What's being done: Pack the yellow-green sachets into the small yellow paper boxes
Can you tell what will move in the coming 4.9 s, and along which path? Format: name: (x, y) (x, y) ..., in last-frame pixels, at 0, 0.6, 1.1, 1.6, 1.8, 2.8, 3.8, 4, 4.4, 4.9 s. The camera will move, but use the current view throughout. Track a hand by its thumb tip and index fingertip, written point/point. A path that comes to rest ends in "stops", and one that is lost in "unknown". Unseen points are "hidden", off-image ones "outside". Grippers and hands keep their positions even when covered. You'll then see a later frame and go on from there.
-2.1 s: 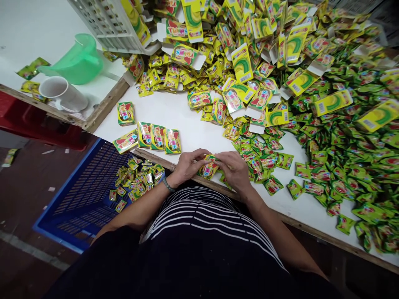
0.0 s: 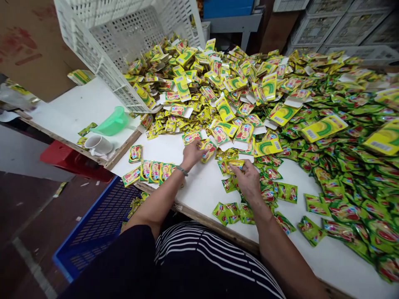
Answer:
small yellow paper box: (176, 174) (176, 174) (176, 174) (176, 174) (176, 174) (176, 174) (176, 174) (176, 174) (167, 175) hidden
small yellow paper box: (166, 173) (166, 173) (166, 173) (166, 173) (166, 173) (166, 173) (166, 173) (166, 173) (155, 175) hidden
small yellow paper box: (155, 172) (155, 172) (155, 172) (155, 172) (155, 172) (155, 172) (155, 172) (155, 172) (147, 174) hidden
small yellow paper box: (207, 150) (214, 179) (213, 181) (211, 182) (211, 180) (209, 182) (209, 184) (207, 184) (188, 176) hidden
yellow-green sachet: (236, 164) (235, 165) (230, 169) (223, 168) (220, 167) hidden hidden hidden hidden hidden
left hand: (209, 151)/(202, 148) (217, 183)/(211, 176) (219, 178)/(217, 172) (220, 180)/(217, 172) (220, 177)/(215, 169) (215, 176)/(207, 165) (212, 173)/(212, 168) (212, 172)/(209, 168) (190, 192)/(193, 171) unknown
right hand: (232, 164)/(235, 164) (231, 166)/(231, 165) (226, 169)/(228, 170) (224, 171)/(226, 169) (223, 170)/(222, 171) (217, 173)/(213, 170) (216, 177)/(211, 172) (213, 178)/(208, 170) (212, 179)/(213, 166) (216, 176)/(215, 171)

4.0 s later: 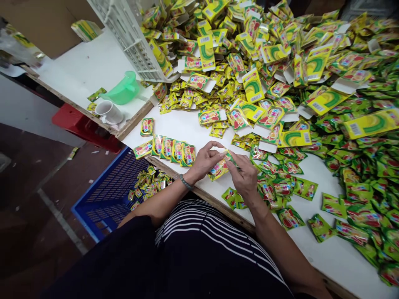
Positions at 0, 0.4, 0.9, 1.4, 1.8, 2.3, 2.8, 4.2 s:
small yellow paper box: (189, 155) (178, 151) hidden hidden hidden hidden hidden hidden
small yellow paper box: (178, 152) (168, 150) hidden hidden hidden hidden hidden hidden
small yellow paper box: (167, 148) (158, 148) hidden hidden hidden hidden hidden hidden
small yellow paper box: (220, 167) (198, 156) hidden hidden hidden hidden hidden hidden
small yellow paper box: (237, 118) (237, 118) (237, 118) (237, 118) (237, 118) (237, 118) (237, 118) (232, 159)
yellow sachet: hidden hidden hidden (218, 131) (220, 134) (233, 157) (246, 148) (244, 152)
green sachet: hidden hidden hidden hidden (250, 171) (252, 156) stops
left hand: (230, 155)/(225, 151) (199, 172)/(204, 152) unknown
right hand: (229, 161)/(224, 152) (227, 162)/(229, 149) (232, 159)/(230, 155) (252, 153)/(253, 150) (243, 174)/(248, 160) (245, 156)/(246, 152) (243, 152)/(245, 148) (245, 155)/(247, 153)

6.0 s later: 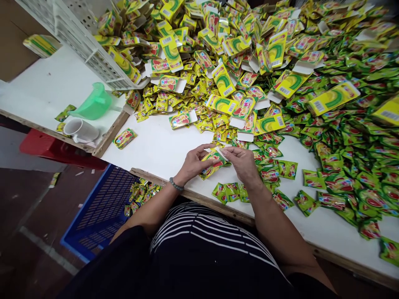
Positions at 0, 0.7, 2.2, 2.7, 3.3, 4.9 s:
small yellow paper box: (212, 162) (205, 161) (156, 159) stops
small yellow paper box: (180, 120) (180, 120) (204, 172) (191, 164) (188, 165) (231, 165)
green sachet: hidden hidden (217, 162) (205, 153) (204, 152) hidden
yellow sachet: hidden hidden hidden (216, 147) (219, 161) (225, 152)
left hand: (220, 162)/(217, 148) (205, 150)/(208, 145) (214, 167)/(213, 163) (201, 158)/(197, 154) (200, 159)/(195, 154) (225, 163)/(220, 153)
right hand: (221, 151)/(219, 150) (209, 158)/(208, 150) (214, 158)/(213, 157) (213, 145)/(215, 144) (219, 160)/(215, 162) (226, 151)/(225, 146)

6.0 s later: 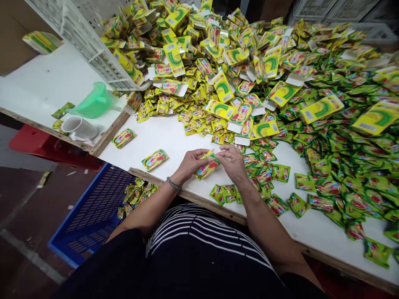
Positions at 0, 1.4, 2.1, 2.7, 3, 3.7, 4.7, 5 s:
small yellow paper box: (206, 167) (206, 168) (203, 166) (204, 166) (203, 166) (165, 156) (161, 157) (161, 157)
small yellow paper box: (246, 128) (246, 128) (246, 128) (246, 128) (246, 128) (246, 128) (205, 159) (211, 157)
left hand: (216, 161)/(212, 154) (215, 160)/(210, 153) (210, 158)/(209, 150) (211, 159)/(210, 150) (207, 157)/(208, 150) (170, 147)/(168, 142) (207, 157)/(205, 152) (214, 156)/(210, 154)
right hand: (216, 154)/(215, 157) (214, 156)/(213, 155) (216, 156)/(212, 163) (213, 156)/(208, 153) (212, 158)/(206, 157) (235, 150)/(230, 147) (238, 146)/(238, 137) (235, 144)/(238, 146)

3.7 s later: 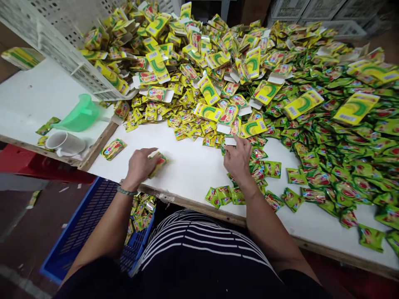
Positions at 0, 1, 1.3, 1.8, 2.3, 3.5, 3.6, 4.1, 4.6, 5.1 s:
small yellow paper box: (236, 128) (198, 164) (203, 161) (200, 158) (197, 158) (199, 162) (198, 162) (200, 161) (197, 155) (198, 160)
green sachet: hidden (227, 148) (226, 149) (214, 152) (207, 147) (210, 156) (210, 155) hidden hidden hidden
yellow sachet: hidden hidden hidden hidden (220, 128) (213, 150) (212, 150) hidden hidden hidden
left hand: (161, 155)/(159, 151) (199, 162)/(197, 157) (206, 160)/(202, 158) (204, 153)/(201, 154) (202, 149)/(199, 149) (206, 158)/(206, 153) (206, 157)/(206, 153) (206, 158)/(207, 151) (200, 145)/(198, 138) (204, 153)/(196, 145)
right hand: (226, 152)/(221, 150) (229, 148)/(227, 139) (225, 146)/(228, 148) (214, 150)/(221, 155) (219, 130)/(220, 118) (211, 151)/(216, 152) (210, 151)/(215, 151) (210, 149)/(207, 157) (206, 151)/(206, 146) (206, 151)/(204, 150)

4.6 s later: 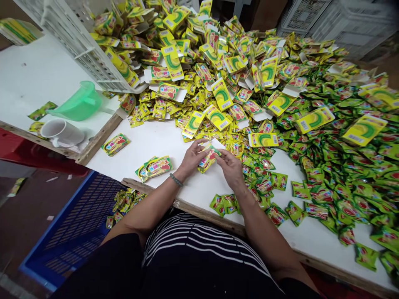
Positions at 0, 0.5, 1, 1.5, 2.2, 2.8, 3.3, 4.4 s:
small yellow paper box: (208, 159) (208, 164) (209, 168) (207, 165) (207, 167) (190, 170) (176, 172) (176, 172)
green sachet: hidden hidden hidden hidden hidden hidden (215, 165) (251, 146)
yellow sachet: hidden hidden hidden hidden hidden (232, 154) hidden (257, 146)
left hand: (214, 150)/(210, 141) (216, 158)/(206, 148) (218, 163)/(213, 152) (215, 155)/(215, 152) (215, 156)/(215, 153) (200, 171)/(195, 167) (219, 165)/(211, 156) (253, 150)/(247, 142)
right hand: (217, 156)/(216, 151) (217, 156)/(214, 154) (219, 160)/(217, 158) (216, 159)/(212, 155) (212, 161)/(210, 156) (234, 155)/(232, 150) unknown

